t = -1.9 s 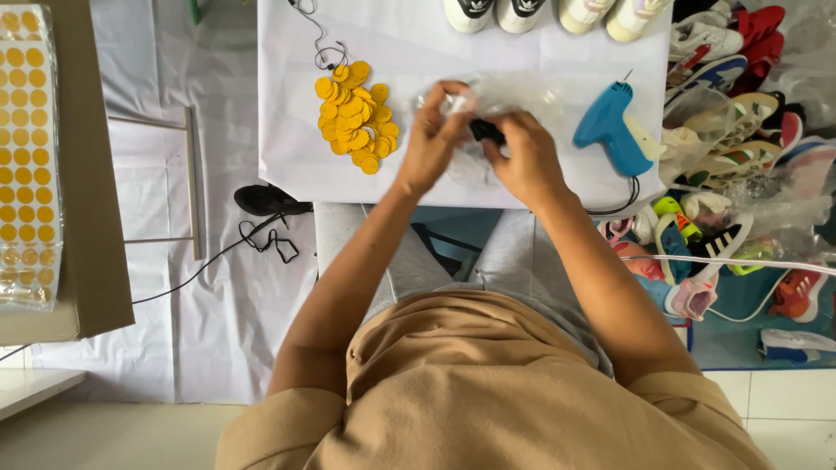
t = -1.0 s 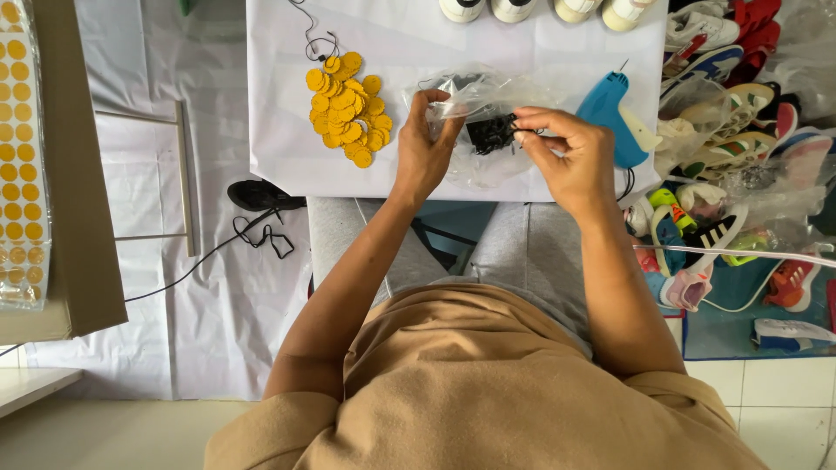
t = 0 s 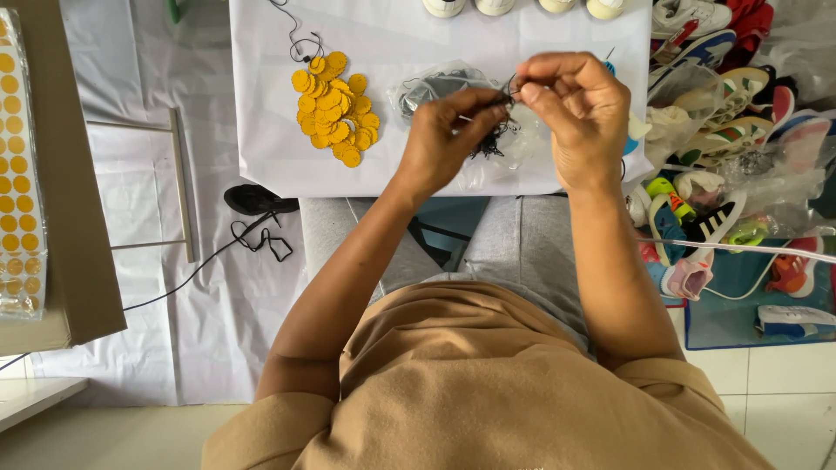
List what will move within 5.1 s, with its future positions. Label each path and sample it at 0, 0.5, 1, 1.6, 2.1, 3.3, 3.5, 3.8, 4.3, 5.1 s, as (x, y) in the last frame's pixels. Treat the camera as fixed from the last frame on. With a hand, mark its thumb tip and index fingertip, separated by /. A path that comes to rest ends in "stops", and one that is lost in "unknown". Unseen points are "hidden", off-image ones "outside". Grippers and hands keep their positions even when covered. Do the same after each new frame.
tangled bundle of black tag strings: (492, 131) (473, 127) (470, 135) (483, 142) (495, 147) (471, 149) (470, 150) (472, 151) (465, 151) (465, 151)
single black tag string: hidden hidden hidden hidden hidden (479, 103) (466, 86) (466, 96) (492, 150) hidden
left hand: (502, 114)/(508, 99) (460, 93)/(478, 85) (439, 95)/(460, 94) (458, 122)/(469, 116) (495, 129)/(499, 127) (450, 101)/(459, 99) (428, 74)/(442, 74) (437, 89)/(452, 93) (492, 152)/(512, 147) (312, 123)/(316, 122)
right hand: (522, 89)/(533, 70) (489, 120)/(489, 113) (549, 97)/(551, 92) (665, 71)/(660, 65) (528, 110)/(530, 106) (505, 121)/(509, 112) (500, 122)/(501, 117) (504, 120)/(499, 116) (495, 122)/(490, 119) (447, 163)/(442, 154)

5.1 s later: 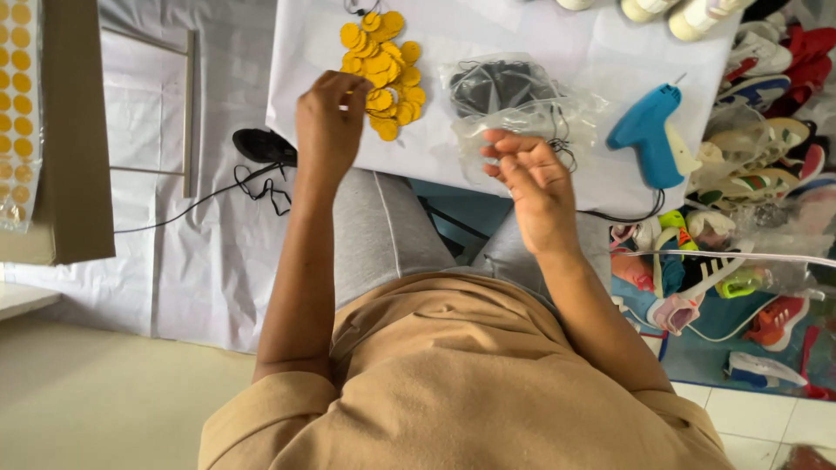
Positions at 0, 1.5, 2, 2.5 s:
left hand: (363, 85)/(367, 85) (291, 28)/(288, 33) unknown
right hand: (504, 163)/(500, 152) (399, 181)/(395, 182) stops

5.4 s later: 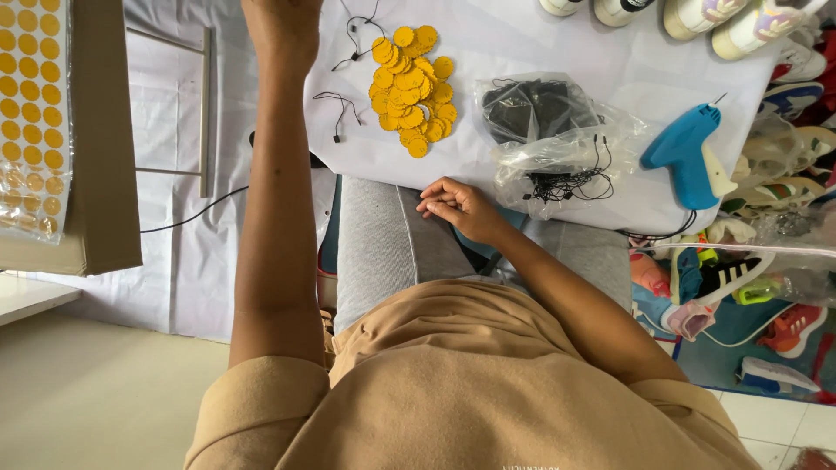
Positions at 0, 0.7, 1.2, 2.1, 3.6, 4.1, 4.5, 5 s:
tangled bundle of black tag strings: (564, 183) (564, 183) (564, 183) (564, 183) (603, 178) (587, 180) (604, 177) (604, 176)
right hand: (429, 206)/(421, 199) (430, 205)/(422, 202) (428, 207)/(422, 202) (622, 210)/(615, 203) (705, 145)/(689, 133) (602, 170)/(607, 159) (669, 155)/(665, 153) (688, 166)/(673, 157)

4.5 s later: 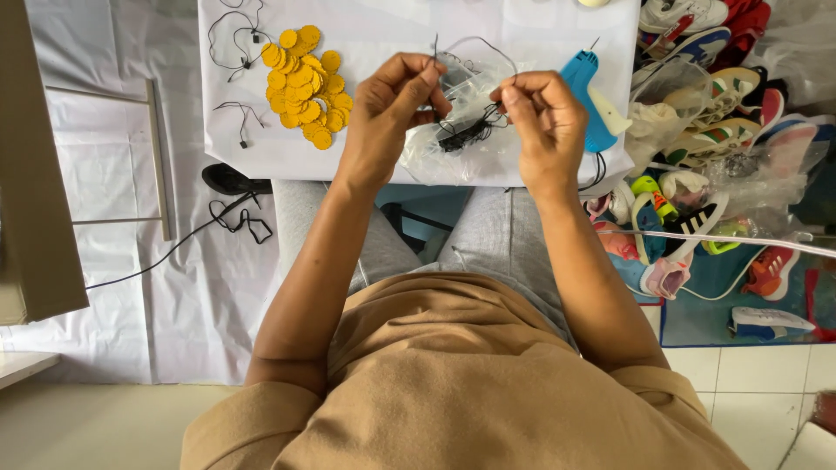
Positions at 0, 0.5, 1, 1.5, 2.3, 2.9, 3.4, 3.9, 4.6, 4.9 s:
tangled bundle of black tag strings: (469, 131) (471, 131) (458, 139) (456, 141) (466, 138) stops
left hand: (434, 75)/(442, 78) (473, 118)/(482, 115) (431, 82)/(444, 80) (425, 73)/(450, 76) (374, 60)/(392, 78) (373, 58)/(402, 68) (358, 51)/(382, 47) (333, 45)/(335, 26) (484, 103)/(485, 113) (450, 83)/(449, 97)
right hand: (506, 94)/(503, 92) (505, 94)/(498, 91) (472, 119)/(473, 112) (440, 143)/(440, 128) (493, 109)/(506, 88) (544, 76)/(535, 80) (561, 77)/(549, 80) (554, 81)/(542, 82) (507, 105)/(497, 102) (521, 98)/(514, 97)

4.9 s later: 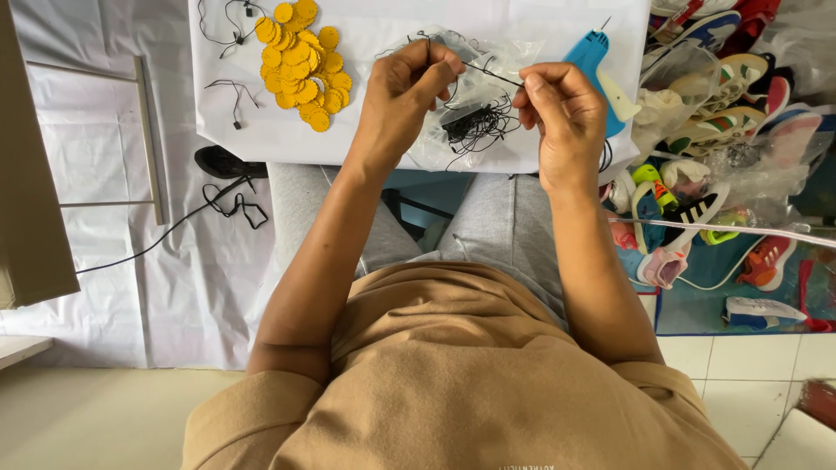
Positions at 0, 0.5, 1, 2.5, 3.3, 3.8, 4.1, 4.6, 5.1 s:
tangled bundle of black tag strings: (477, 125) (473, 128) (475, 126) (475, 123) (469, 122) (465, 109) (468, 116) (477, 107) (463, 106)
left hand: (457, 63)/(455, 78) (459, 63)/(459, 78) (448, 61)/(450, 76) (444, 68)/(444, 45) (467, 80)/(466, 86) (433, 55)/(434, 65) (438, 60)/(439, 69) (433, 57)/(434, 67) (429, 53)/(433, 62)
right hand: (531, 80)/(523, 79) (497, 96)/(494, 96) (541, 72)/(527, 82) (537, 70)/(524, 69) (511, 89)/(515, 66) (496, 93)/(496, 98) (499, 93)/(504, 100) (548, 92)/(545, 97) (502, 96)/(507, 88)

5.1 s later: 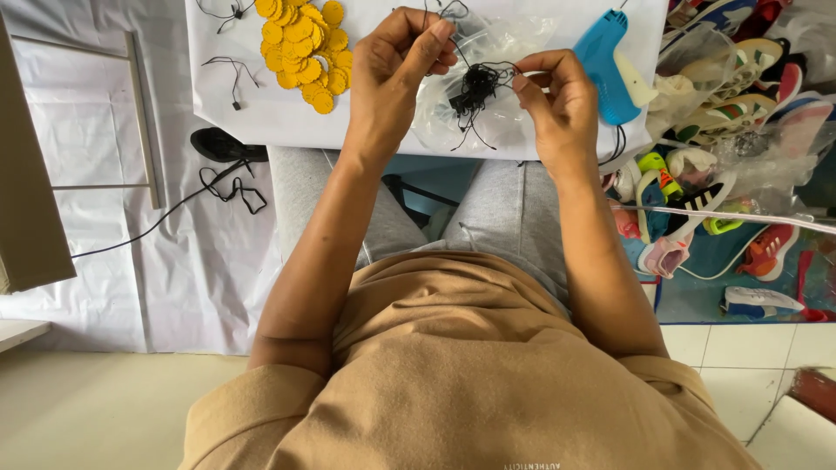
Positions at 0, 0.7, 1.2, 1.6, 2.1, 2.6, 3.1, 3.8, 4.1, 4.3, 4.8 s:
tangled bundle of black tag strings: (477, 89) (476, 94) (486, 97) (494, 96) (476, 94) (472, 94) (470, 93) (474, 89) (472, 90) (470, 96) (478, 90)
left hand: (444, 30)/(447, 40) (447, 29)/(450, 39) (451, 38)/(451, 46) (449, 44)/(443, 24) (476, 55)/(475, 69) (460, 50)/(460, 59) (458, 50)/(459, 59) (457, 48)/(459, 54) (461, 48)/(462, 58) (468, 57)/(465, 68) (468, 56)/(464, 67)
right hand: (516, 79)/(522, 70) (460, 135)/(481, 135) (587, 49)/(582, 51) (637, 28)/(624, 27) (554, 57)/outside (622, 220)/(619, 219) (554, 107)/(552, 102) (532, 116)/(535, 104) (496, 77)/(495, 67) (471, 80)/(483, 56) (499, 65)/(502, 59)

